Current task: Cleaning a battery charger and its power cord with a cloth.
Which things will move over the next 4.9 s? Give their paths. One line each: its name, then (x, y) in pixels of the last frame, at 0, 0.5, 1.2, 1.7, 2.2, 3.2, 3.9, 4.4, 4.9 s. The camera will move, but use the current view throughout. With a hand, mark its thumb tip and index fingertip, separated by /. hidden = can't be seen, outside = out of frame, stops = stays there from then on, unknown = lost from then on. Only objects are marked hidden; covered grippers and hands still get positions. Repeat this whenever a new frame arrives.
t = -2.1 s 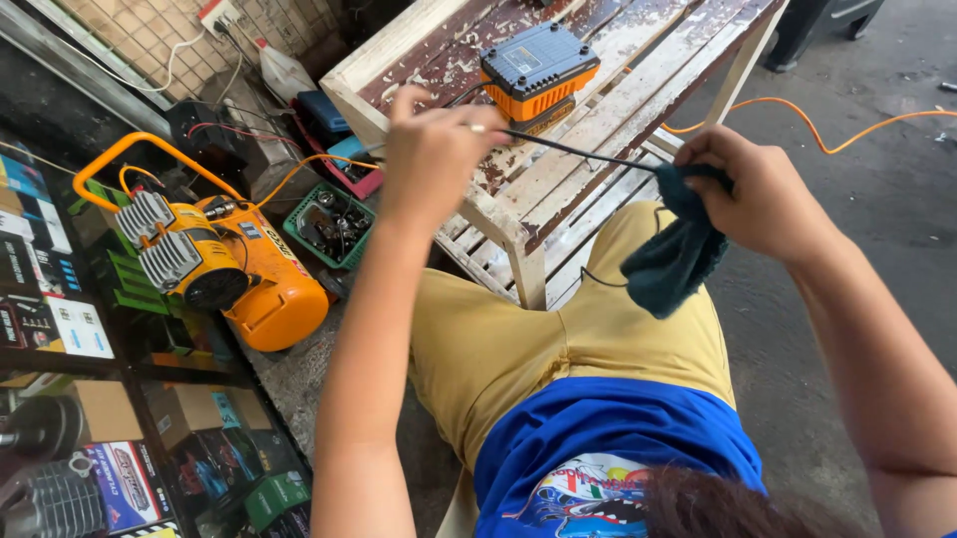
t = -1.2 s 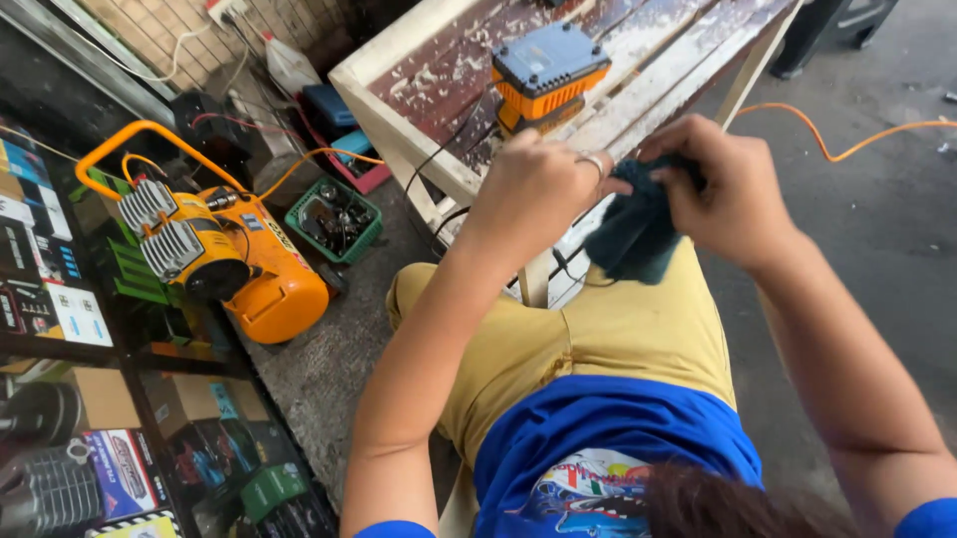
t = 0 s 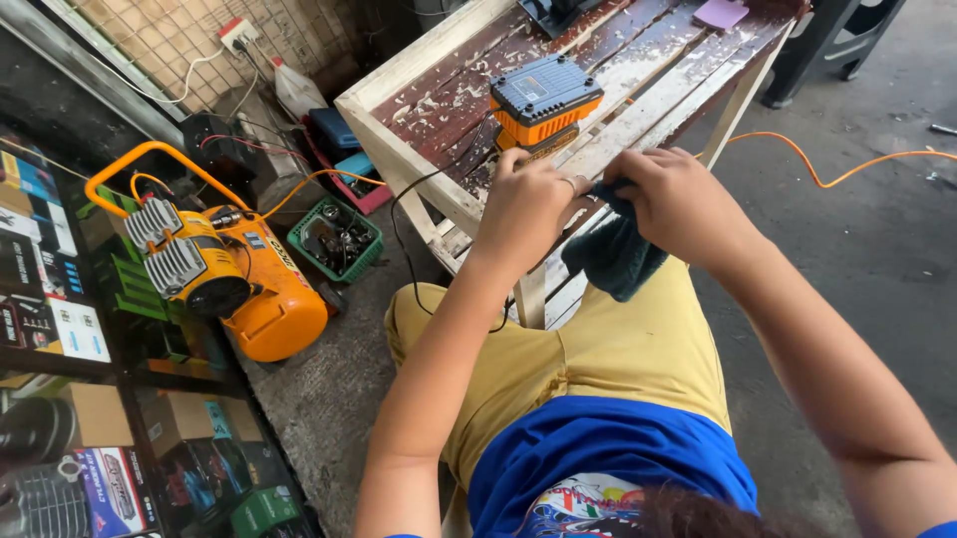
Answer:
dark teal cloth: (615, 251) (677, 246) (607, 257) (652, 206) (553, 319) (717, 237) (570, 281) (619, 292) (628, 244)
black power cord: (411, 254) (494, 183) (401, 252) (405, 245) (403, 251) (408, 255) (399, 240) (456, 223) (495, 259)
left hand: (586, 202)/(586, 190) (484, 181)/(488, 175) (571, 183)/(568, 172) (541, 147)/(553, 150) (539, 150)/(548, 154) (505, 158)/(511, 150) (581, 188)/(582, 178) (623, 279)/(599, 280) (602, 315)/(580, 334)
right hand: (615, 190)/(617, 182) (650, 189)/(647, 174) (622, 221)/(618, 192) (664, 166)/(653, 162) (573, 268)/(557, 247) (754, 186)/(752, 187) (601, 238)/(596, 243) (615, 212)/(622, 244) (666, 155)/(664, 164)

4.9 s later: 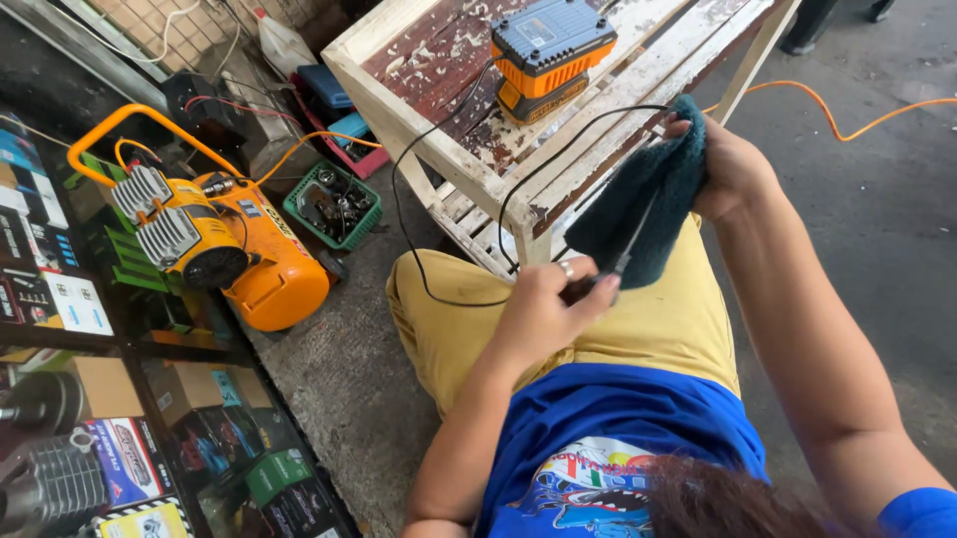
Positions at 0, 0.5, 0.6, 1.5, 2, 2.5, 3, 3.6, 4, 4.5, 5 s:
dark teal cloth: (643, 206) (765, 126) (737, 145) (635, 184) (630, 208) (725, 141) (575, 208) (608, 212) (619, 207) (640, 153) (642, 146)
black power cord: (502, 224) (599, 178) (585, 177) (543, 186) (555, 207) (495, 188) (659, 229) (564, 271) (535, 311) (474, 302) (422, 347)
orange and grey battery charger: (550, 51) (550, 51) (550, 51) (550, 51) (550, 51) (550, 51) (550, 51) (550, 51) (550, 51) (584, 50) (605, 37)
left hand: (618, 281)/(594, 301) (407, 250)/(393, 266) (399, 193)/(380, 212) (631, 205)/(598, 170) (606, 205)/(597, 208) (391, 224)/(401, 235) (655, 262)/(563, 159) (596, 227)/(584, 239) (531, 294)/(521, 299) (465, 313)/(449, 333) (397, 381)/(378, 385)
right hand: (686, 107)/(684, 117) (791, 60)/(776, 71) (792, 55)/(753, 76) (658, 113)/(648, 128) (663, 112)/(661, 137) (744, 73)/(722, 93) (564, 164)/(562, 177) (612, 145)/(603, 141) (641, 116)/(639, 133) (665, 49)/(662, 71) (659, 34)/(645, 65)

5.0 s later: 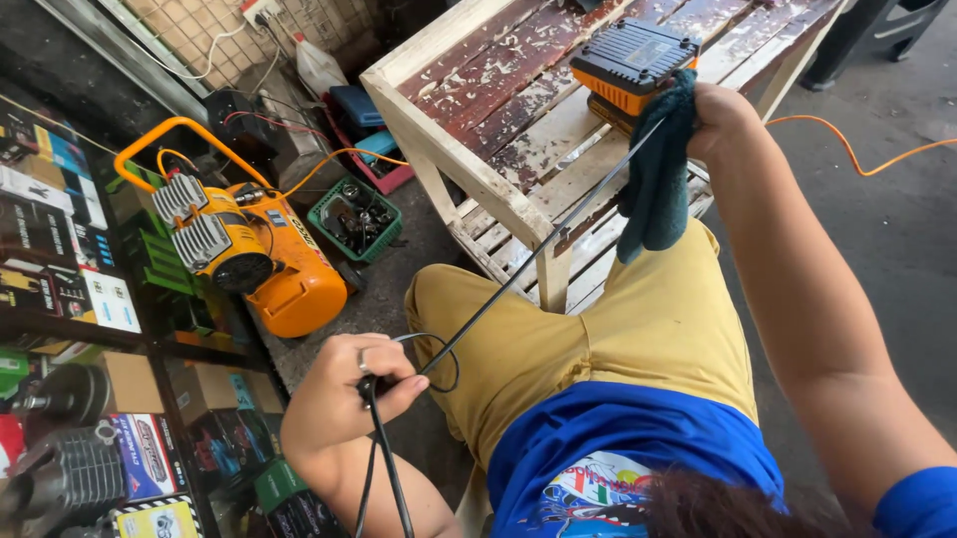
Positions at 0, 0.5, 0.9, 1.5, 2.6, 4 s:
dark teal cloth: (659, 169) (639, 182) (560, 252) (650, 198) (643, 167) hidden
black power cord: (441, 356) (476, 304) (561, 223) (543, 169) (527, 186) (501, 186)
orange and grey battery charger: (632, 67) (623, 84) (623, 84) (623, 84) (596, 96) (565, 95)
left hand: (421, 387)/(402, 389) (464, 303)/(451, 319) (540, 196)/(530, 204) (541, 144)/(529, 147) (544, 160)/(543, 160) (500, 159)/(496, 169)
right hand: (679, 63)/(665, 91) (640, 110)/(634, 129) (550, 226)/(557, 240) (699, 153)/(690, 153) (642, 105)/(639, 56) unknown

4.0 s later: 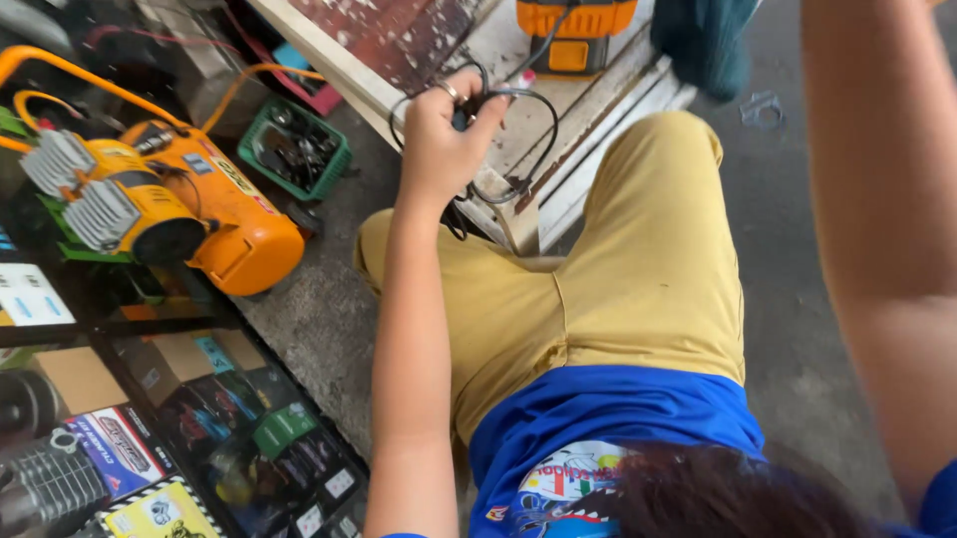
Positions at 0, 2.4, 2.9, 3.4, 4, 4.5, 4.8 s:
black power cord: (501, 134) hidden (281, 257) (494, 137) (434, 81) (513, 25) (556, 12)

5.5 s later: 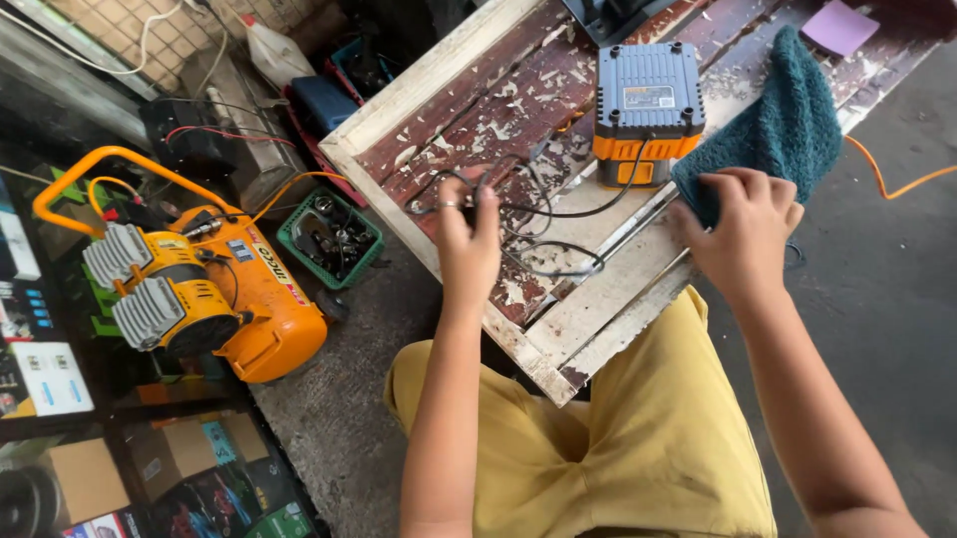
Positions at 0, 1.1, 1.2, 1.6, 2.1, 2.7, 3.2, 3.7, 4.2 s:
dark teal cloth: (770, 138) (759, 97) (756, 101) (727, 105) (720, 113) (720, 136) stops
black power cord: (523, 224) (515, 212) (514, 211) (510, 209) (511, 211) (501, 224) (527, 271) (543, 273) (580, 259)
left hand: (493, 192)/(490, 178) (472, 195)/(466, 178) (471, 194)/(464, 179) (468, 193)/(462, 181) (470, 195)/(464, 181) (437, 195)/(466, 164) (429, 221)/(386, 186) (545, 290)/(547, 278) (584, 289)/(597, 288)
right hand: (673, 206)/(703, 180) (682, 173)/(693, 158) (689, 189)/(695, 174) (651, 162)/(654, 160) (647, 195)/(639, 183) (552, 270)/(574, 221) (643, 222)/(641, 201) (584, 288)/(599, 242) (637, 224)/(615, 228)

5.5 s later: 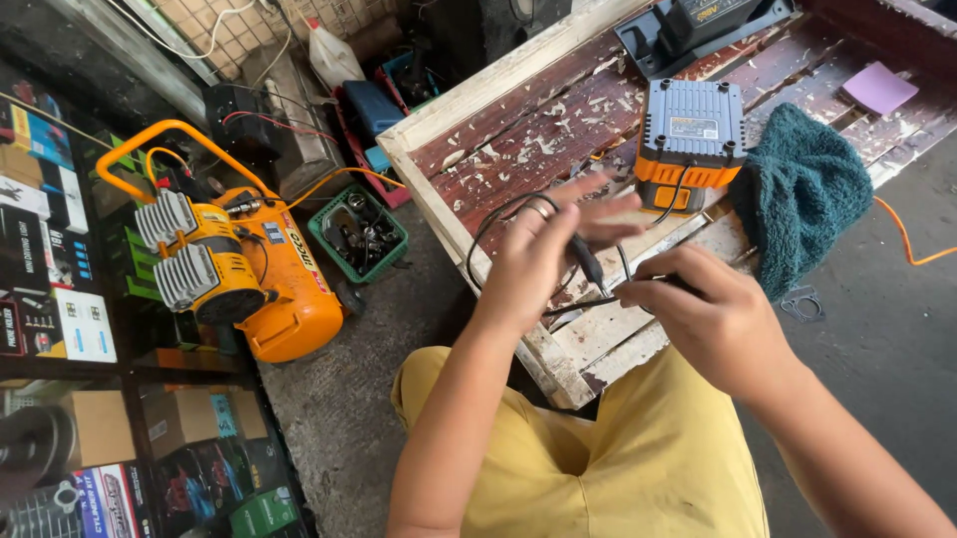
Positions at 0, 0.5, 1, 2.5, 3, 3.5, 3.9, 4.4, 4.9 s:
black power cord: (576, 269) (571, 270) (581, 253) (595, 255) (579, 290) (608, 253) (554, 242) (578, 244) (573, 267)
left hand: (577, 204)/(607, 170) (553, 184)/(584, 142) (655, 271)/(627, 347) (629, 254)/(619, 321) (616, 324)/(603, 377) (566, 248)/(597, 261) (475, 219)/(519, 211) (534, 249)/(587, 231) (546, 242)/(579, 235)
right hand: (645, 296)/(626, 291) (652, 303)/(627, 303) (646, 270)/(651, 238) (650, 277)/(662, 257) (654, 348)/(656, 323) (654, 234)/(648, 233) (640, 251)/(631, 234) (644, 212)/(624, 186) (658, 189)/(639, 202)

